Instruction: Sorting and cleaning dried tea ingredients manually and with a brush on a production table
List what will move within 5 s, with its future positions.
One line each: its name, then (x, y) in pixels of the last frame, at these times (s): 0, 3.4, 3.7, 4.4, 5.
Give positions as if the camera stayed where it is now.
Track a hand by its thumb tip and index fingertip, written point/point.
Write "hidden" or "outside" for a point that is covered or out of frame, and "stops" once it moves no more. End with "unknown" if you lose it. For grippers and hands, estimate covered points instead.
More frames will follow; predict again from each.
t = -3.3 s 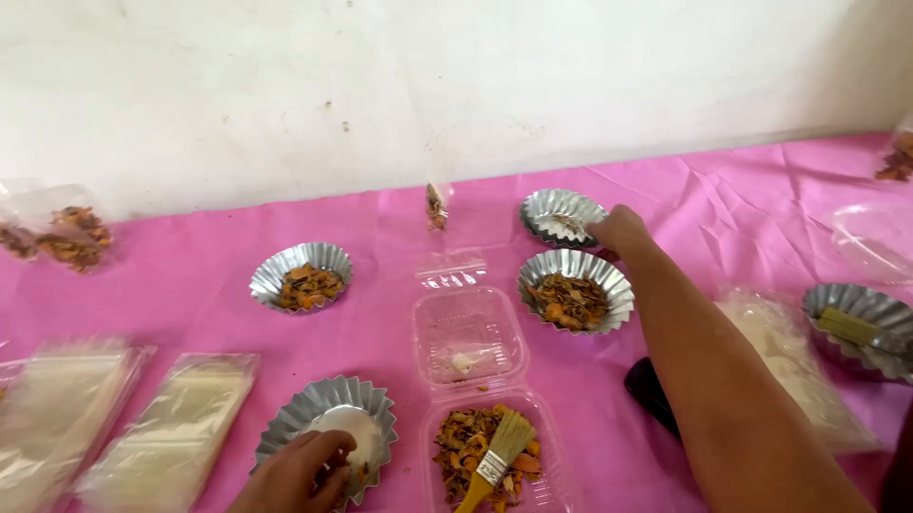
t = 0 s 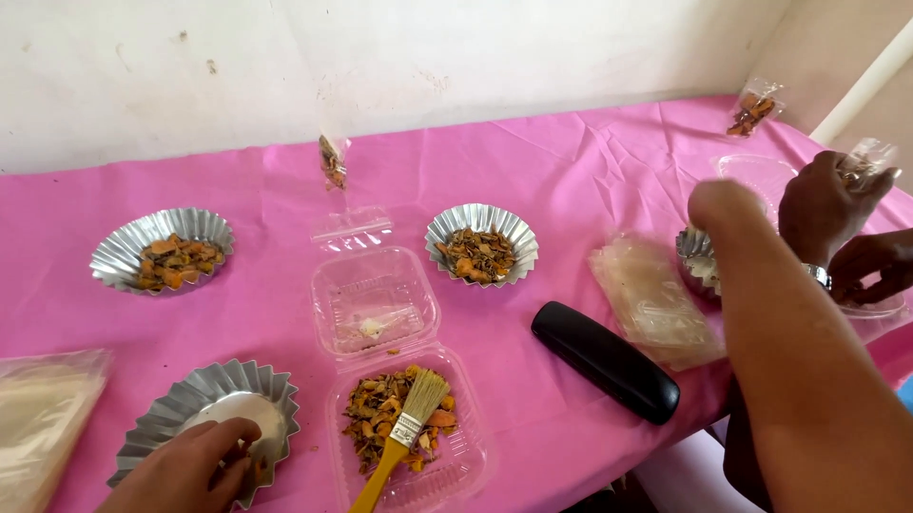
yellow-handled brush: (404, 433) (404, 433) (404, 433) (432, 334) (319, 368)
left hand: (241, 464)/(254, 444) (246, 408)/(255, 394) (229, 403)/(241, 386) (209, 397)/(228, 368) (216, 400)/(221, 381)

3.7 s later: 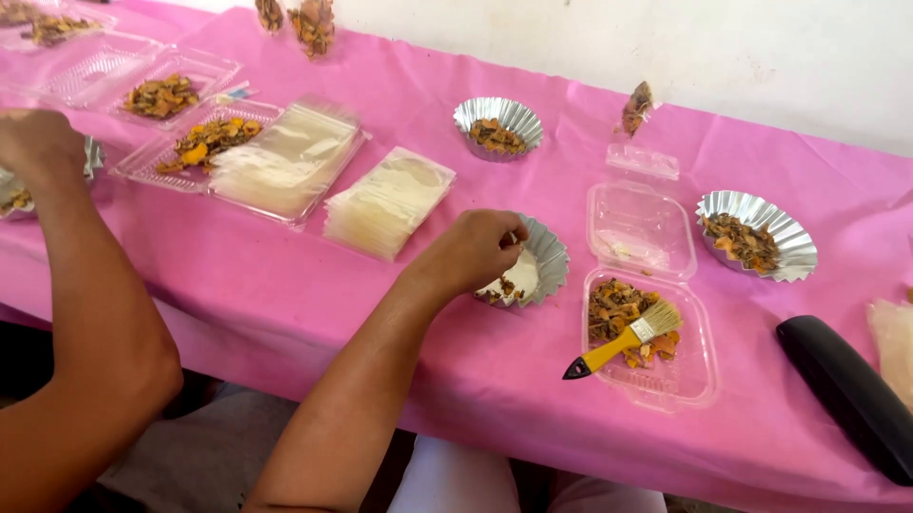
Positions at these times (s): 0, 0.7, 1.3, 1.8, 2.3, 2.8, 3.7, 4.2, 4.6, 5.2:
yellow-handled brush: (626, 339) (729, 269) (610, 252) (671, 237) (781, 228) (759, 249) (664, 292) (684, 289) (781, 266) (771, 283)
left hand: (514, 250)/(520, 245) (506, 238)/(516, 228) (516, 241)/(515, 232) (539, 240)/(535, 230) (620, 309)/(659, 316) (485, 287)/(503, 295) (539, 233)/(543, 225) (556, 246)/(557, 235) (600, 310)/(652, 309) (482, 280)/(491, 282)
right hand: (879, 425)/(863, 410) (692, 285)/(689, 273) (583, 263)/(585, 241) (625, 246)/(633, 222) (739, 223)/(756, 210) (717, 246)/(727, 226) (626, 303)/(619, 277) (646, 301)/(630, 275) (739, 258)/(759, 238) (731, 276)/(747, 254)

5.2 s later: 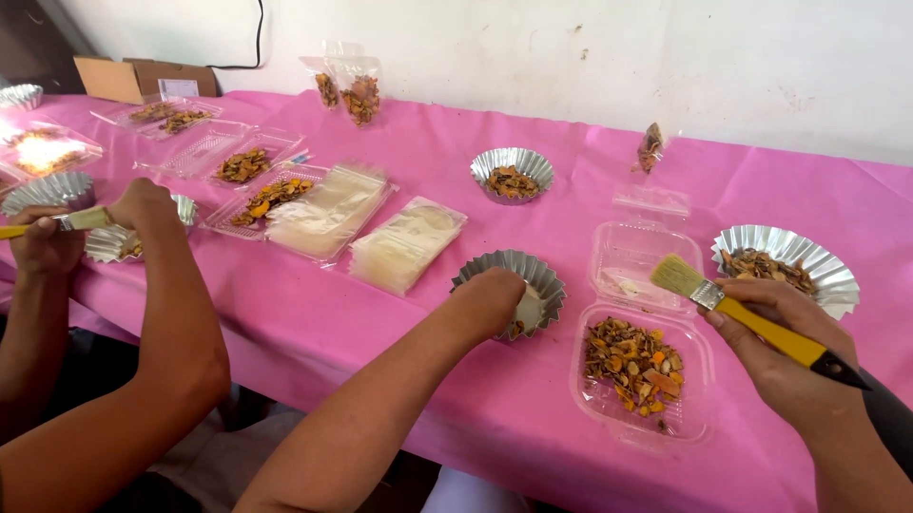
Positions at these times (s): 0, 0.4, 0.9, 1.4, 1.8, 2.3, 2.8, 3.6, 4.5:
yellow-handled brush: (753, 321) (745, 323) (733, 335) (737, 343) (748, 346) (756, 353) (751, 354) (743, 357) (663, 311)
left hand: (491, 316)/(499, 318) (497, 328)/(509, 316) (505, 297)/(521, 301) (503, 322)/(519, 335) (495, 322)/(509, 319) (495, 299)/(524, 296) (498, 313)/(507, 313) (497, 307)/(512, 312) (523, 277)/(523, 274)
right hand: (713, 313)/(727, 291) (707, 318)/(720, 295) (693, 332)/(701, 299) (698, 337)/(708, 309) (706, 340)/(718, 312) (716, 346)/(724, 316) (709, 350)/(717, 321) (700, 350)/(712, 324) (616, 316)/(622, 285)

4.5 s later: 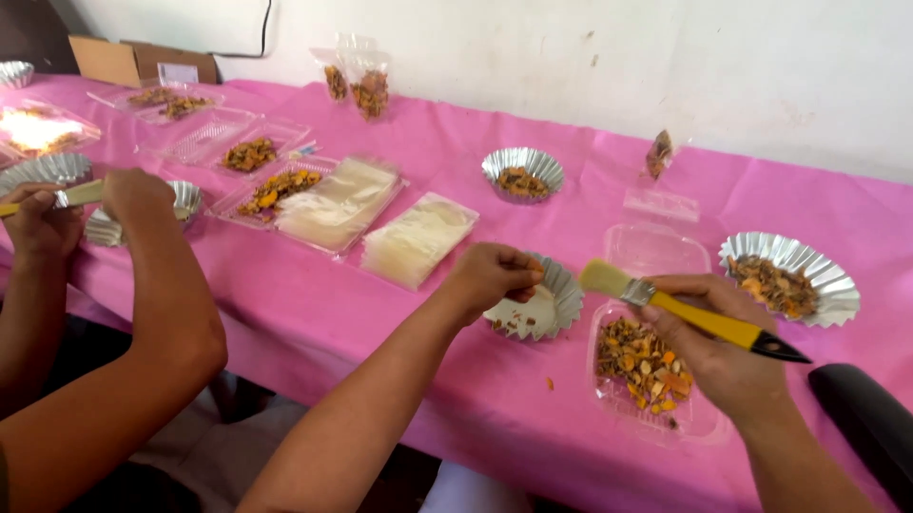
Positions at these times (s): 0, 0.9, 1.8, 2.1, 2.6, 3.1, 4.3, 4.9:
yellow-handled brush: (688, 312) (845, 347) (844, 362) (837, 363) (832, 360) (812, 359) (852, 383) (855, 387)
left hand: (540, 276)/(539, 273) (547, 399)/(549, 404) (575, 444)/(581, 445) (569, 455)/(572, 459) (607, 352)/(624, 343) (506, 327)/(527, 308) (657, 431)/(647, 435) (632, 417)/(661, 437)
right hand: (640, 316)/(646, 286) (823, 351)/(842, 324) (829, 366)/(845, 337) (820, 370)/(840, 340) (833, 378)/(847, 347) (813, 374)/(823, 343) (827, 384)/(848, 366) (834, 389)/(856, 368)

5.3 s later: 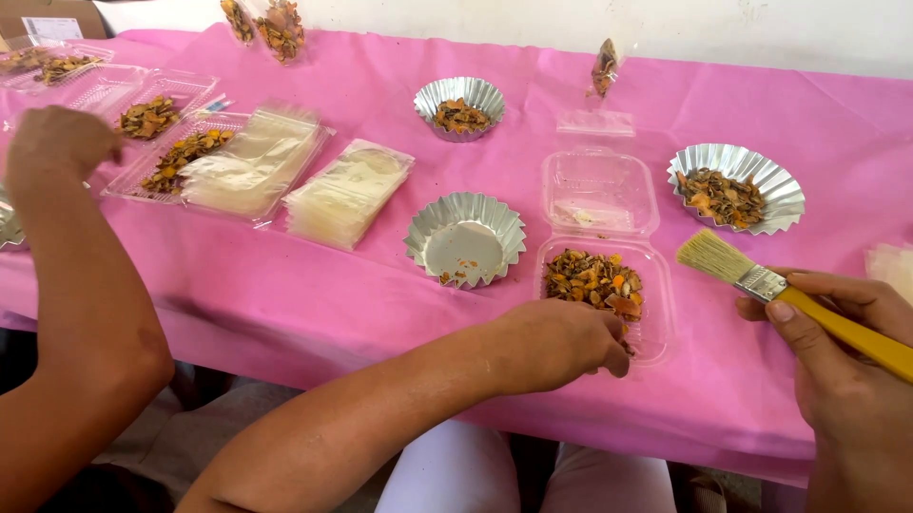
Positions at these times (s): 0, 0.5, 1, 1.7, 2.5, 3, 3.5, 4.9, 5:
yellow-handled brush: (799, 302) (797, 304) (796, 306) (786, 315) (678, 329) stops
fluted metal tin with crumbs: (464, 239) (464, 239) (464, 239) (464, 239) (464, 239) (478, 254) (448, 274) (700, 425) (506, 444)
left hand: (582, 361)/(617, 376) (593, 361)/(602, 370) (591, 356)/(613, 378) (583, 309)/(604, 314) (457, 473)/(456, 455) unknown
right hand: (780, 302)/(801, 281) (778, 305)/(798, 283) (779, 309)/(799, 285) (758, 314)/(777, 288) (513, 303)/(500, 269) (496, 235)/(494, 200) (500, 237)/(493, 220) (743, 404)/(757, 364) (609, 437)/(608, 394)

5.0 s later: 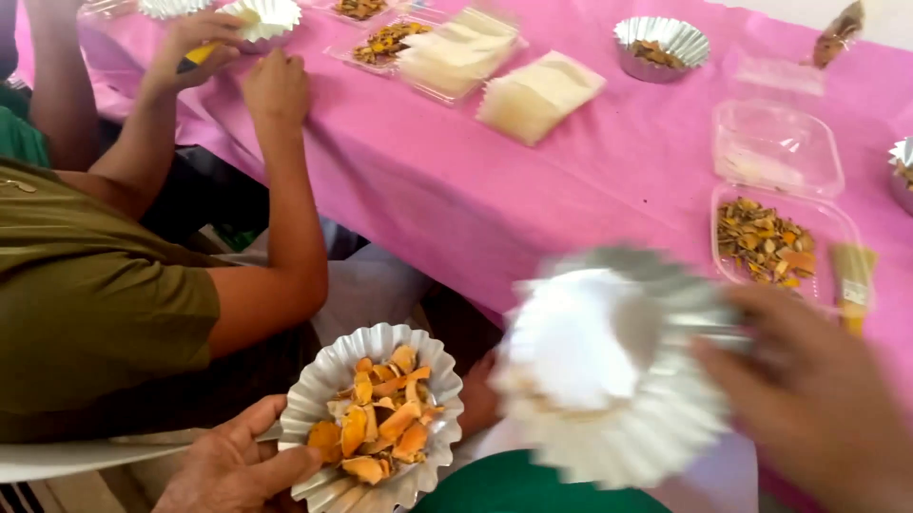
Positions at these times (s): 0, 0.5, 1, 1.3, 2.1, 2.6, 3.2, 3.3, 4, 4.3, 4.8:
fluted metal tin with crumbs: (613, 365) (461, 270) (586, 191) (609, 185) (602, 178) (571, 18) (507, 26) (509, 19) stops
left hand: (312, 455)/(290, 402) (273, 503)/(285, 454) (509, 403)/(491, 373) (436, 387)/(433, 354) (420, 207)/(419, 217) (494, 254)/(496, 263) outside outside unknown
right hand: (719, 378)/(722, 339) (517, 251)/(515, 237) (643, 185)/(637, 159) (664, 152)/(674, 128) (600, 226)/(603, 233) (584, 54)/(585, 75) (526, 55)/(530, 62) (572, 42)/(575, 57) (778, 147)/(786, 125) (771, 111)/(789, 100) (750, 100)/(755, 97)

